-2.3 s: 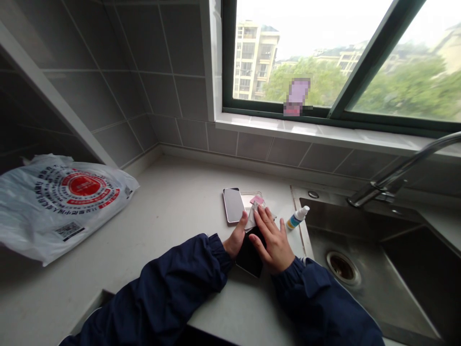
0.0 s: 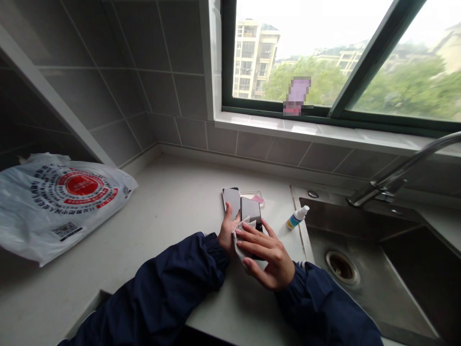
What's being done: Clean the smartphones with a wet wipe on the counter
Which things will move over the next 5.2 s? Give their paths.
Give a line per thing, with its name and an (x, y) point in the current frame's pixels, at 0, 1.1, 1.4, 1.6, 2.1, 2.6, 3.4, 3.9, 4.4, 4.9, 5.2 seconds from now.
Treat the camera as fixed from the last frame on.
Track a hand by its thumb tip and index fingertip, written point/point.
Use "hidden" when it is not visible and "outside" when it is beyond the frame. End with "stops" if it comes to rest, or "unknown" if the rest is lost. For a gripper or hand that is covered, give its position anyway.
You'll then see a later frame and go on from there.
white-backed smartphone: (251, 223) (251, 238) (245, 225) (243, 222) (246, 221) (251, 245) (254, 243) (254, 248) stops
white wet wipe: (241, 238) (257, 219) (252, 232) (247, 242) (240, 240) (254, 219) (247, 230) (256, 220) (256, 221) (261, 230) (256, 223)
left hand: (228, 202)/(257, 205) (245, 209)/(264, 206) (233, 201)/(257, 200) (228, 200)/(256, 203) (227, 201)/(254, 204) (241, 206)/(266, 206) (233, 205)/(263, 210) (242, 208)/(266, 215) stops
right hand: (247, 260)/(237, 244) (261, 230)/(257, 212) (257, 238)/(248, 229) (251, 254)/(242, 243) (241, 257)/(234, 237) (253, 237)/(254, 212) (251, 241)/(243, 225) (259, 228)/(251, 217) (263, 227)/(252, 217) (264, 233)/(252, 227) (259, 233)/(250, 218)

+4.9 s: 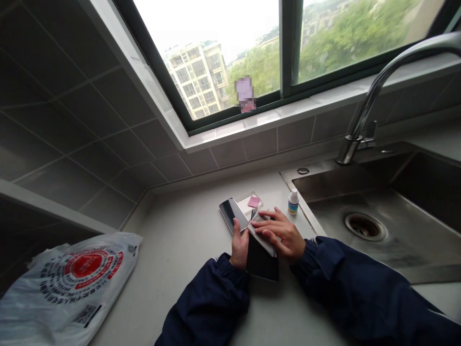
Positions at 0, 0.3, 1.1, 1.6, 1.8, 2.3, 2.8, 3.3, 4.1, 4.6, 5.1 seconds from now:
white-backed smartphone: (263, 250) (264, 251) (262, 247) (265, 248) (265, 246) (262, 246) (262, 246) (258, 239) (256, 231) stops
white wet wipe: (261, 232) (256, 227) (258, 222) (258, 222) (259, 222) (258, 223) (259, 222) (261, 229) (252, 248) (256, 238) (255, 239)
right hand: (264, 233)/(253, 232) (261, 235)/(249, 224) (263, 228)/(254, 216) (263, 229)/(253, 218) (264, 227)/(254, 217) (265, 228)/(254, 218) (266, 228)/(254, 220) (267, 239)/(255, 231) (264, 285)/(246, 256) (265, 266)/(251, 248) (266, 266)/(252, 251)

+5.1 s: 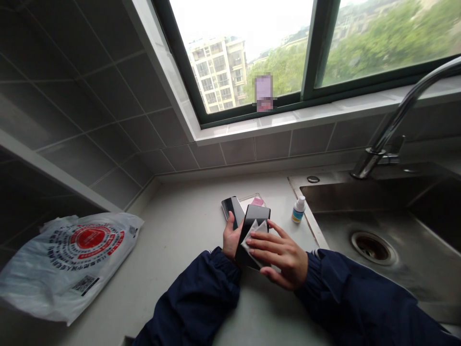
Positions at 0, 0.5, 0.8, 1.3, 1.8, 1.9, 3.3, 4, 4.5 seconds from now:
white-backed smartphone: (254, 234) (261, 255) (260, 241) (259, 235) (259, 234) (259, 234) (261, 246) (249, 225) (246, 220)
white wet wipe: (254, 240) (260, 225) (252, 243) (250, 245) (249, 245) (248, 246) (264, 219) (252, 237) (262, 230)
left hand: (232, 211)/(263, 213) (241, 217)/(269, 217) (235, 215)/(265, 215) (233, 214)/(268, 217) (231, 214)/(267, 217) (231, 213)/(266, 217) (248, 218)/(268, 213) (225, 213)/(252, 206) (233, 215)/(250, 204)
right hand: (262, 270)/(249, 252) (263, 245)/(255, 222) (258, 274)/(245, 247) (261, 273)/(246, 253) (259, 277)/(245, 253) (259, 282)/(243, 257) (265, 237)/(265, 212) (257, 256)/(247, 248) (266, 241)/(254, 231)

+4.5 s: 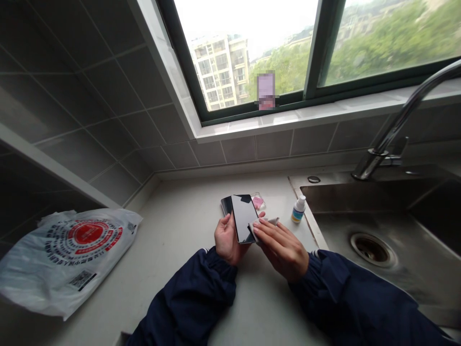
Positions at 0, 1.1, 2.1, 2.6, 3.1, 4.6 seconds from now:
white-backed smartphone: (246, 219) (245, 216) (239, 221) (233, 221) (239, 226) (246, 239)
white wet wipe: (261, 229) (265, 231) (262, 257) (274, 246) (286, 255) (254, 236)
left hand: (232, 213)/(250, 203) (239, 213)/(243, 204) (222, 210)/(245, 206) (211, 208)/(238, 206) (215, 209)/(248, 211) (229, 212)/(257, 215)
right hand: (265, 240)/(254, 230) (269, 236)/(261, 222) (259, 236)/(262, 242) (268, 239)/(275, 236) (277, 247)/(285, 246) (260, 261)/(251, 254)

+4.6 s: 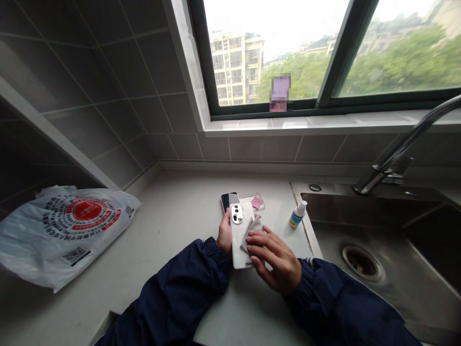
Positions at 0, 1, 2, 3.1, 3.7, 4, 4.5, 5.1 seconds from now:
white-backed smartphone: (243, 235) (251, 250) (250, 252) hidden (248, 241) (250, 242) stops
white wet wipe: (252, 234) (259, 220) (249, 223) (251, 242) (246, 233) (251, 227) stops
left hand: (229, 208)/(256, 214) (246, 213)/(272, 219) (238, 210)/(269, 222) unknown
right hand: (256, 258)/(248, 251) (261, 240)/(259, 216) (253, 260)/(242, 238) (251, 264)/(245, 251) (255, 255)/(243, 235) (257, 247)/(248, 226) stops

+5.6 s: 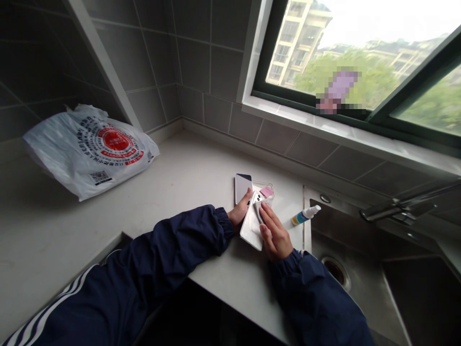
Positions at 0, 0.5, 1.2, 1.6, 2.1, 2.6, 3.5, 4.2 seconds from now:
white-backed smartphone: (256, 220) (255, 216) (254, 217) (256, 222) (256, 231) (255, 223) (255, 232) (252, 235)
left hand: (251, 189)/(277, 207) (249, 189)/(275, 204) (249, 188)/(272, 198) (252, 193)/(277, 203) (259, 198)/(281, 210) (250, 192)/(276, 207) (259, 195)/(281, 205) (257, 196)/(279, 212)
right hand: (263, 225)/(259, 207) (263, 226)/(259, 208) (263, 225)/(258, 208) (265, 224)/(263, 205) (264, 225)/(269, 203) (257, 238)/(252, 220) (264, 227)/(266, 205) (263, 228)/(263, 207)

